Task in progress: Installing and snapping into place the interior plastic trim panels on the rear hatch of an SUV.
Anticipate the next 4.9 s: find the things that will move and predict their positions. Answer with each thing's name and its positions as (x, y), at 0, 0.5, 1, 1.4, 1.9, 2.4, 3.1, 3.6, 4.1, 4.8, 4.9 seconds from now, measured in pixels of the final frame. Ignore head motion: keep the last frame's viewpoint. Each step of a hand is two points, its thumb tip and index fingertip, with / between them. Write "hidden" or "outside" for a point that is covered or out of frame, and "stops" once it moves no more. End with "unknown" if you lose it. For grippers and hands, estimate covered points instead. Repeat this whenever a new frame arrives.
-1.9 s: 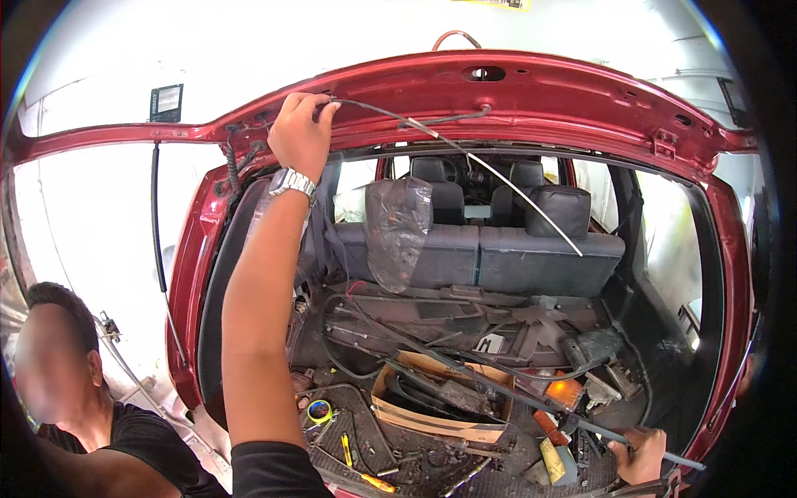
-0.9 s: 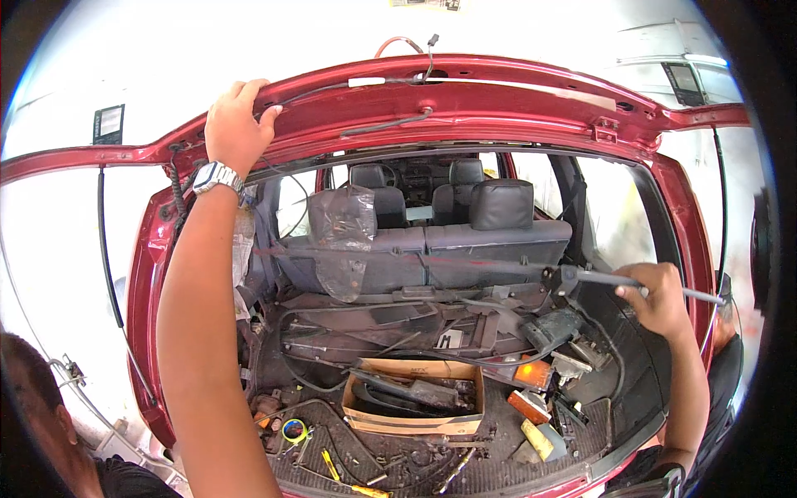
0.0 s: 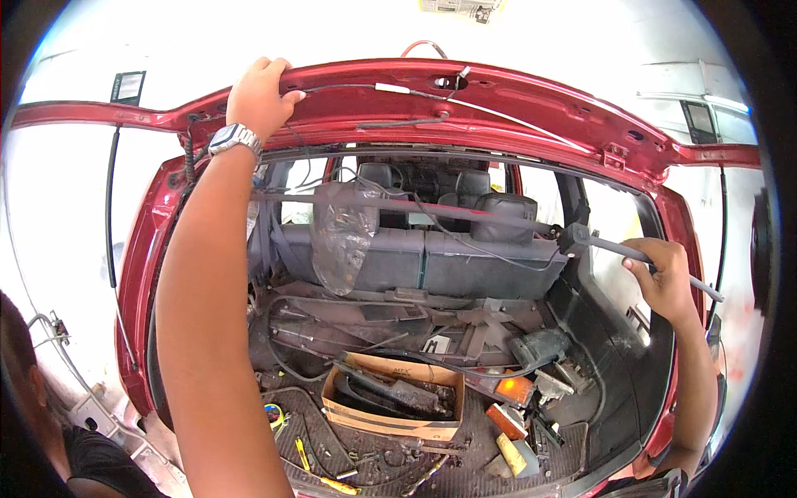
long grey plastic trim panel with attached camera: (486, 217) (469, 218) (482, 244) (464, 194) (445, 142) (433, 129) (442, 105) (457, 85) (453, 83) (429, 87) (424, 89)
left hand: (297, 92)/(285, 70) (299, 90)/(283, 68) (299, 91)/(284, 68) (300, 92)/(285, 69) (298, 93)/(282, 71) (299, 93)/(283, 71) (297, 95)/(281, 70) (302, 92)/(283, 68) (299, 89)/(283, 66) (203, 119)/(205, 126) (199, 119)/(201, 125)
right hand: (628, 265)/(629, 255) (637, 268)/(639, 246) (625, 284)/(626, 256) (590, 242)/(593, 224) (537, 166)/(537, 141) (518, 146)/(521, 133) (532, 122)/(538, 111) (548, 109)/(558, 102) (548, 108)/(559, 103) (552, 114)/(559, 108) (552, 114)/(558, 108)

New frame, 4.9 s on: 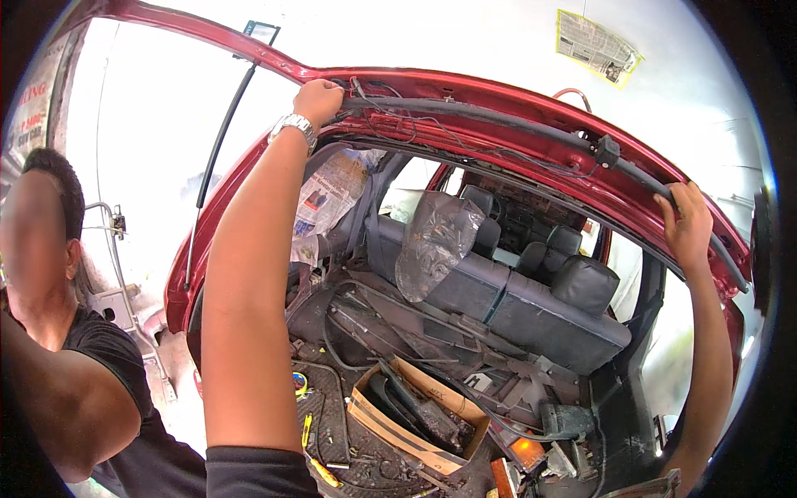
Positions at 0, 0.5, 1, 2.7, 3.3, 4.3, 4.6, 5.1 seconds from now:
long grey plastic trim panel with attached camera: (560, 136) (565, 140) (565, 148) stops
left hand: (341, 87)/(340, 93) (350, 71)/(341, 81) (341, 102)/(344, 104) (347, 96)/(344, 104) (390, 97)/(371, 99) (361, 103)/(351, 103) (366, 99)/(356, 101) (362, 90)/(355, 92)

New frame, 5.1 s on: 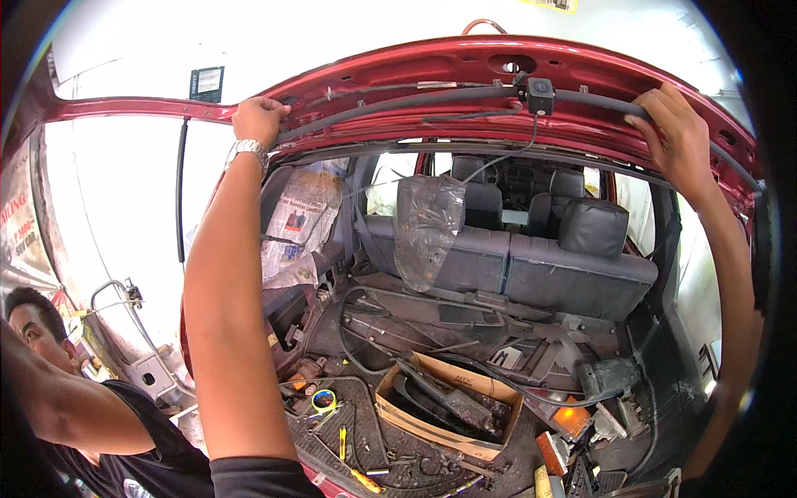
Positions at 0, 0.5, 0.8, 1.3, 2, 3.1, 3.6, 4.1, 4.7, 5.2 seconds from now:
left hand: (287, 109)/(282, 113) (289, 105)/(288, 103) (287, 107)/(279, 105) (276, 111)/(275, 107) (272, 147)/(271, 150) (277, 118)/(269, 106) (304, 110)/(302, 109) (292, 106)/(284, 106) (292, 111)/(296, 102) (295, 99)/(294, 105)

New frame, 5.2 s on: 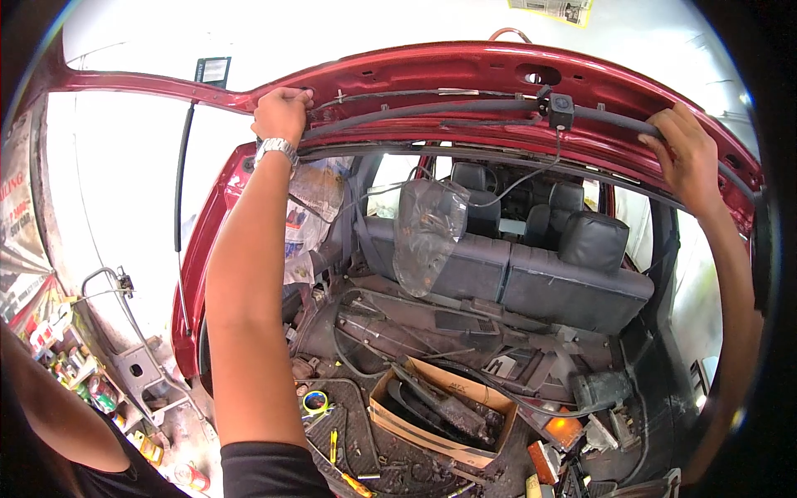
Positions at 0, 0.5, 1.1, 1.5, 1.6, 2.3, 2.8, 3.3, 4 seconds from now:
left hand: (308, 93)/(305, 100) (300, 116)/(306, 97) (303, 100)/(296, 103) (294, 110)/(300, 94) (291, 105)/(295, 92) (303, 112)/(302, 106) (289, 102)/(287, 93) (298, 107)/(301, 91) (288, 127)/(302, 95)

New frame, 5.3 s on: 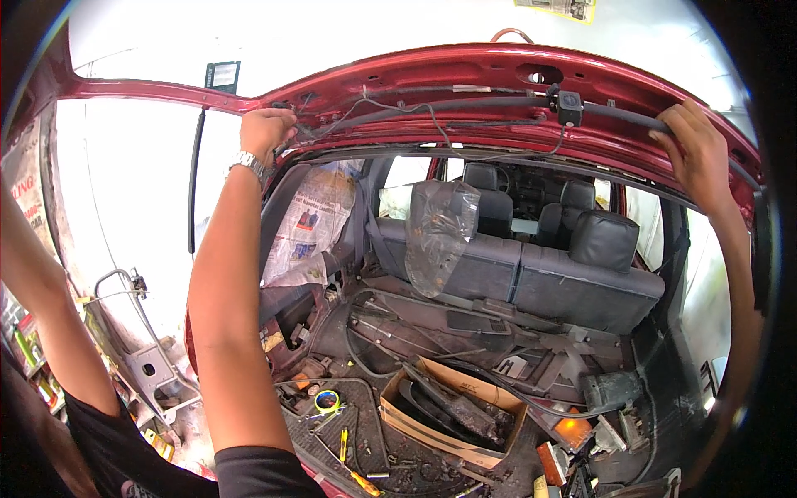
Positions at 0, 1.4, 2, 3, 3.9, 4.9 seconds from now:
left hand: (289, 122)/(292, 117) (303, 108)/(304, 99) (307, 98)/(301, 100) (301, 97)/(294, 99) (316, 100)/(308, 95) (309, 103)/(307, 98)

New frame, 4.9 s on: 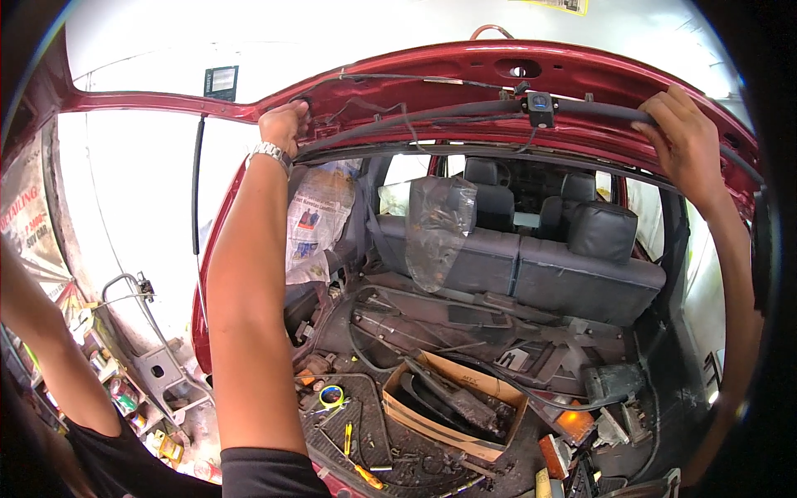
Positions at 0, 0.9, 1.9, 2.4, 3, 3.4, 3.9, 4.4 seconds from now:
long grey plastic trim panel with attached camera: (508, 107) (506, 113) (516, 106) (521, 104) (521, 112) (523, 107) (526, 117) (529, 112)
black cable with white taped section: (435, 80) (432, 86) (438, 78) (437, 69) (442, 77) (444, 74) (455, 82) (458, 77)
left hand: (306, 107)/(304, 103) (302, 103)/(301, 99) (301, 99)/(294, 99) (310, 99)/(301, 99) (311, 105)/(308, 103) (327, 103)/(324, 96) (313, 112)/(317, 106) (314, 106)/(316, 103)

